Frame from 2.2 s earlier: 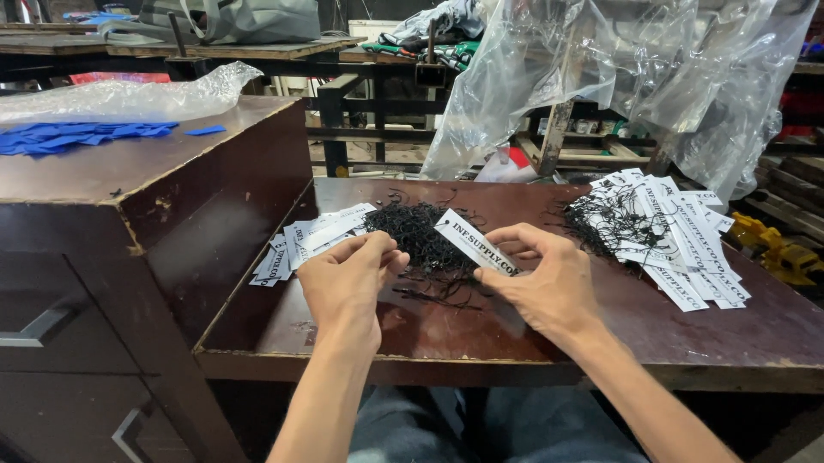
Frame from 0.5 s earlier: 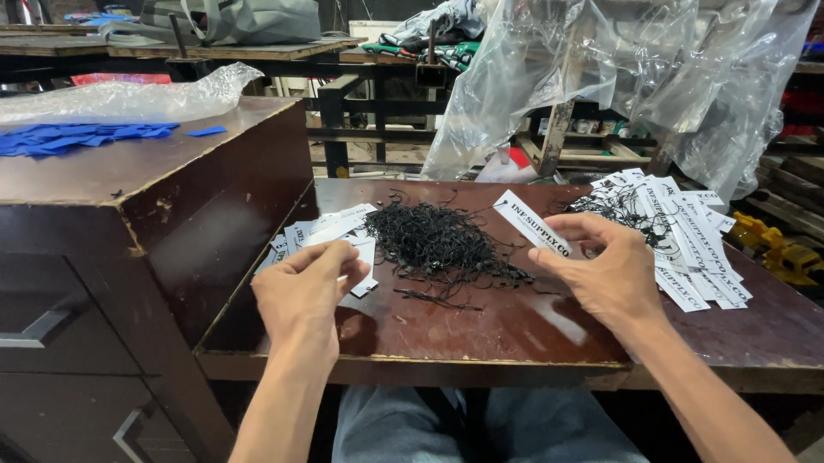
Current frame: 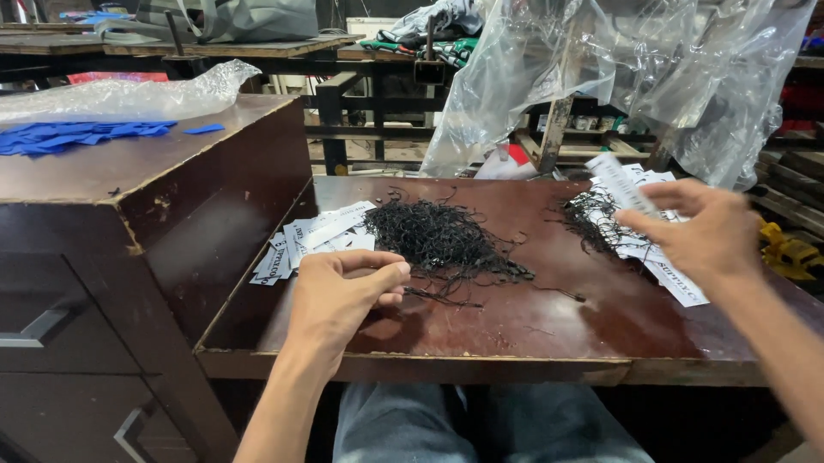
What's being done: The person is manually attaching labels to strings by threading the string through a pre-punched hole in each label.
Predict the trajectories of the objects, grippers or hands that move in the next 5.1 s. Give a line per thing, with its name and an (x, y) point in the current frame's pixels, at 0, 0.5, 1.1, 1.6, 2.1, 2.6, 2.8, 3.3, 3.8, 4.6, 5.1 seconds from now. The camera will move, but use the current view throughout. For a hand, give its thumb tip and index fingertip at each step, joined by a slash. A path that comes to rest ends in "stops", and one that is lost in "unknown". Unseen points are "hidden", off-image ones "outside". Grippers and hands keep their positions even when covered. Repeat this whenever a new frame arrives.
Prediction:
white printed label: (624, 189) (675, 215) hidden hidden hidden hidden hidden hidden hidden hidden hidden
white printed label: hidden hidden hidden hidden hidden (368, 235) (366, 234) (373, 243) (376, 224) (382, 222) (388, 220)
black string: hidden hidden hidden hidden hidden hidden hidden hidden (421, 292) (493, 251) (496, 243)
left hand: (412, 267)/(408, 264) (407, 270)/(406, 266) (400, 274)/(404, 272) (340, 228)/(309, 172) (339, 226)/(322, 189) (356, 226)/(364, 212) (359, 223)/(361, 207) (369, 232)/(371, 211) (384, 217)/(372, 203) (386, 219)/(375, 206) (391, 221)/(379, 205)
right hand: (622, 218)/(641, 193) (661, 202)/(699, 204) (529, 250)/(525, 238) (510, 251)/(513, 248) (510, 259)/(511, 255) (416, 289)/(413, 282) (407, 290)/(409, 293) (453, 266)/(450, 271) (434, 287)/(432, 289) (495, 247)/(493, 242) (501, 237)/(496, 227)

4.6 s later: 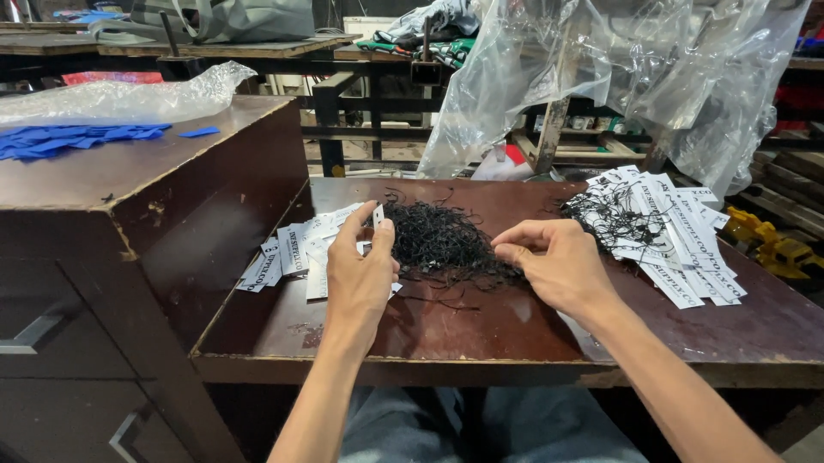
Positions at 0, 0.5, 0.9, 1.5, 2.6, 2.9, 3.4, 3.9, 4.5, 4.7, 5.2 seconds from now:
white printed label: (379, 224) (384, 222) (447, 241) (464, 255) (468, 259) (467, 257) (472, 256) (473, 278) (487, 287) stops
black string: (489, 252) (492, 245) (475, 257) (483, 253) (490, 256) (487, 256) (488, 255) (480, 244) (472, 245) stops
left hand: (382, 221)/(372, 208) (388, 223)/(376, 207) (455, 241)/(438, 211) (476, 254)/(465, 232) (483, 257)/(474, 242) (477, 256)/(470, 242) (483, 254)/(473, 243) (489, 253)/(476, 242) (474, 251)/(477, 244) (472, 252)/(470, 248) (465, 257)/(465, 256)
right hand: (491, 248)/(489, 243) (498, 239)/(492, 229) (478, 251)/(475, 239) (474, 246)/(472, 243) (475, 242)/(470, 243) (478, 241)/(473, 242) (482, 243)/(475, 245) (479, 240)/(476, 240) (471, 248)/(465, 251) (470, 249)/(463, 257) (483, 246)/(465, 255)

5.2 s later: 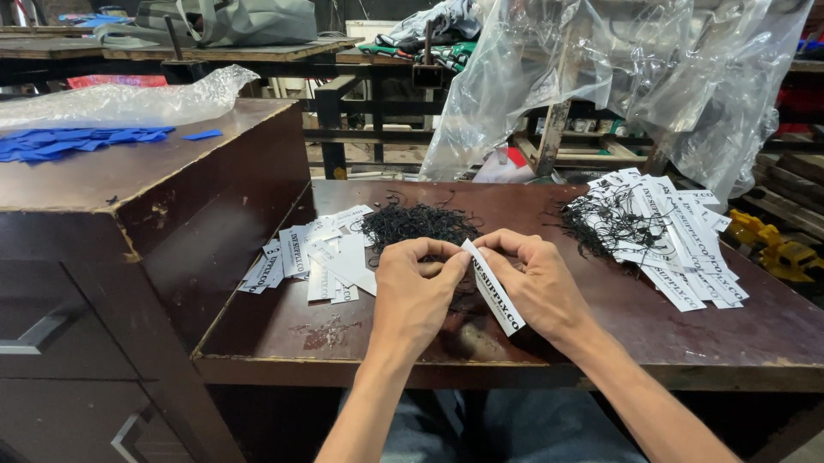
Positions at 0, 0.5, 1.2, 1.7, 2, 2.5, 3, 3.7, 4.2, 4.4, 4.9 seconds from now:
white printed label: (493, 288) (476, 280) (460, 248) (485, 214) (499, 208) (520, 201) (511, 190) (510, 201) (516, 201) stops
black string: (469, 251) (454, 251) (420, 235) (432, 214) (434, 207) (444, 199) (477, 198) (481, 209) stops
left hand: (466, 260)/(466, 259) (449, 254)/(448, 251) (425, 242)/(425, 237) (407, 231)/(407, 233) (390, 230)/(391, 231) (367, 233)/(371, 231) (392, 229)/(394, 231) (348, 253)/(358, 253) (340, 246)/(348, 247) (359, 246)/(364, 247) (336, 240)/(347, 238)
right hand: (484, 250)/(467, 258) (454, 261)/(447, 258) (460, 270)/(477, 241) (488, 241)/(503, 216) (503, 235)/(517, 211) (524, 223)/(536, 202) (511, 214)/(523, 191) (512, 228)/(523, 207) (515, 223)/(529, 204) (525, 223)/(540, 207) (517, 225)/(531, 205)

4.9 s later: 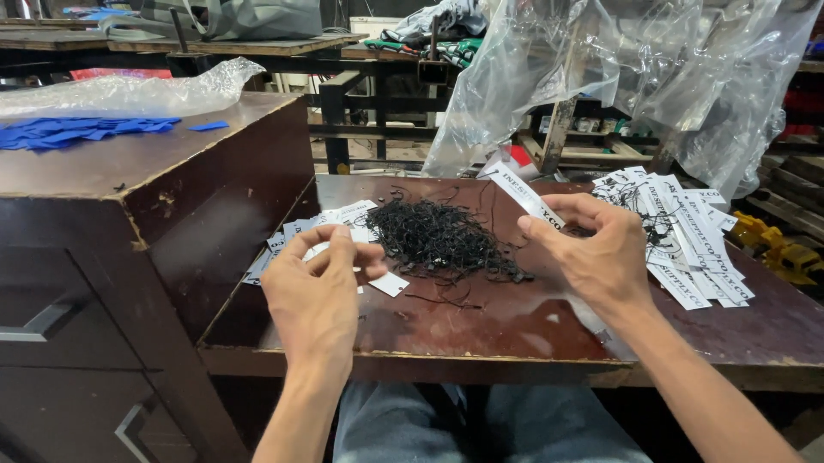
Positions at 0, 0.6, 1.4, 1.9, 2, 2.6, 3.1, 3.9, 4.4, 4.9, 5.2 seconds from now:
white printed label: (525, 195) (512, 178) (514, 180) (489, 210) (498, 220) (493, 224) (487, 230) (444, 262) (427, 261) (432, 223) (492, 196)
black string: (493, 202) (480, 191) (483, 194) (462, 216) (466, 229) (463, 235) (458, 238) (455, 236) (435, 233) (411, 196) (474, 183)
left hand: (343, 233)/(353, 231) (378, 190)/(376, 196) (476, 193)/(483, 199) (466, 189)/(468, 206) (480, 196)/(483, 214) (473, 201)/(477, 217) (472, 206)/(469, 238) (446, 236)/(446, 255) (426, 233)/(428, 251) (413, 205)/(426, 215) (432, 213)/(440, 214)
right hand: (524, 221)/(538, 202) (513, 206)/(521, 190) (517, 208)/(527, 193) (526, 181)/(495, 200) (494, 196)/(473, 203) (478, 244)/(465, 225) (472, 234)/(463, 218) (488, 218)/(484, 202) (495, 216)/(496, 203) (444, 249)/(446, 239) (502, 229)/(504, 217)

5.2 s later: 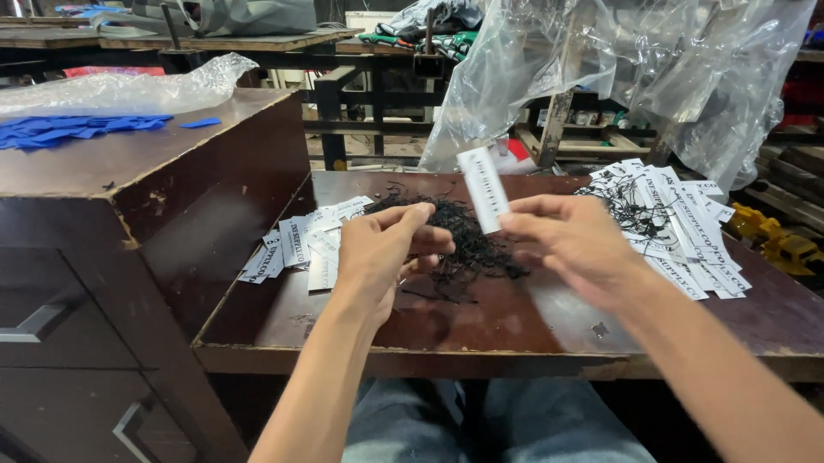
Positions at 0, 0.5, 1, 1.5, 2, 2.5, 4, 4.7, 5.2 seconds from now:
white printed label: (485, 189) (679, 207) (692, 223) stops
white printed label: hidden hidden hidden hidden hidden hidden (355, 163) (416, 235) (435, 244)
blank white label: hidden (368, 268) (368, 268) (368, 268) (368, 268) (339, 279) (362, 341) stops
black string: hidden hidden hidden hidden hidden hidden (435, 262) (442, 256) (454, 248)
left hand: (426, 208)/(435, 209) (375, 207)/(390, 217) (358, 217)/(375, 226) (327, 220)/(308, 207) (324, 210)/(326, 222) (319, 218)/(323, 221) (350, 162)/(364, 175) (434, 248)/(423, 228) (455, 249)/(441, 231)
right hand: (497, 223)/(499, 210) (678, 209)/(699, 207) (578, 240)/(583, 242) (527, 249)/(527, 246) (531, 249)/(530, 247) (528, 255)/(527, 250) (434, 249)/(439, 259) (447, 253)/(461, 254) (455, 248)/(474, 235)

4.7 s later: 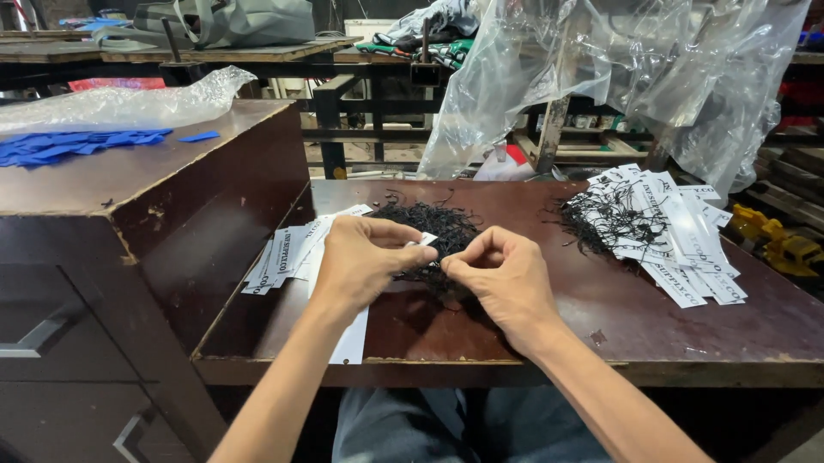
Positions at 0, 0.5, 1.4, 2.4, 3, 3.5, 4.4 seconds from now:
white printed label: (412, 244) (431, 254) (425, 281) (420, 257) (423, 244) (462, 223) (496, 198)
black string: (439, 265) (450, 258) (460, 252) (398, 232) (386, 226) (393, 215) (415, 195)
left hand: (430, 257)/(420, 237) (451, 259)/(437, 241) (447, 253)/(447, 242) (402, 231)/(398, 224) (386, 231)/(382, 226) (362, 235)/(355, 232) (339, 235)/(333, 234)
right hand: (443, 262)/(458, 262) (451, 257)/(471, 244) (455, 254)/(472, 244) (416, 269)/(438, 252) (426, 279)/(437, 245) (472, 255)/(482, 226) (502, 230)/(512, 203)

